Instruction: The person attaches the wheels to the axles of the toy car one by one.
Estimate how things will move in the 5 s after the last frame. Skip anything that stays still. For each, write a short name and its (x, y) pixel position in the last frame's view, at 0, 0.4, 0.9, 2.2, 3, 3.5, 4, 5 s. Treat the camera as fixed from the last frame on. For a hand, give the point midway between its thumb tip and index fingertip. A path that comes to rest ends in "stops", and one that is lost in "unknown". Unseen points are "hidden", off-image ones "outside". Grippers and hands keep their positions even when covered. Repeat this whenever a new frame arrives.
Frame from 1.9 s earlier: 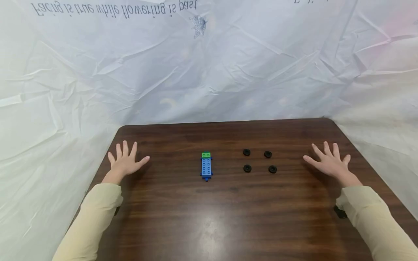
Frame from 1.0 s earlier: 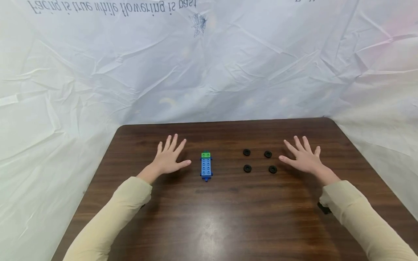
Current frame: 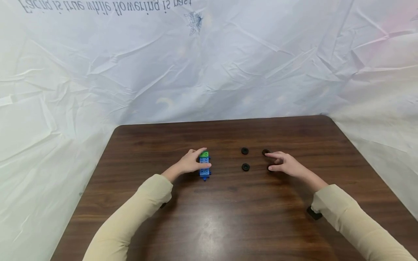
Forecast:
blue and green toy car: (204, 165) (205, 165) (206, 165) (201, 159) (207, 161) (211, 163) (213, 163) (216, 163)
black toy wheel: (271, 167) (271, 167) (272, 166) (268, 161) (251, 165) (240, 168) (232, 169) (224, 172)
left hand: (209, 157) (211, 158) (211, 158) (201, 152) (206, 155) (210, 157) (213, 157) (216, 157)
right hand: (270, 161) (271, 166) (271, 168) (268, 161) (250, 165) (240, 169) (231, 171) (223, 175)

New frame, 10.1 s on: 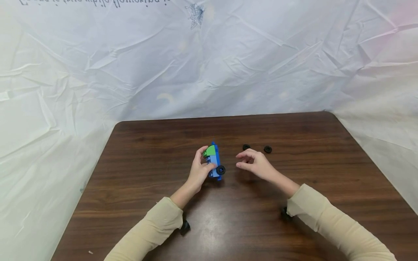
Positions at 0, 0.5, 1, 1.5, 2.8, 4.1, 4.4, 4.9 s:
blue and green toy car: (214, 161) (213, 161) (213, 161) (213, 162) (214, 163) (215, 167) stops
black toy wheel: (221, 170) (221, 171) (220, 171) (221, 171) (220, 172) (220, 177) stops
black toy wheel: hidden (247, 164) (247, 164) (247, 164) (251, 160) (238, 154) (233, 157) (229, 157)
left hand: (212, 156) (212, 157) (212, 157) (212, 157) (213, 158) (218, 159) stops
right hand: (239, 162) (250, 155) (250, 160) (249, 166) (252, 161) (240, 156) (235, 159) (230, 159)

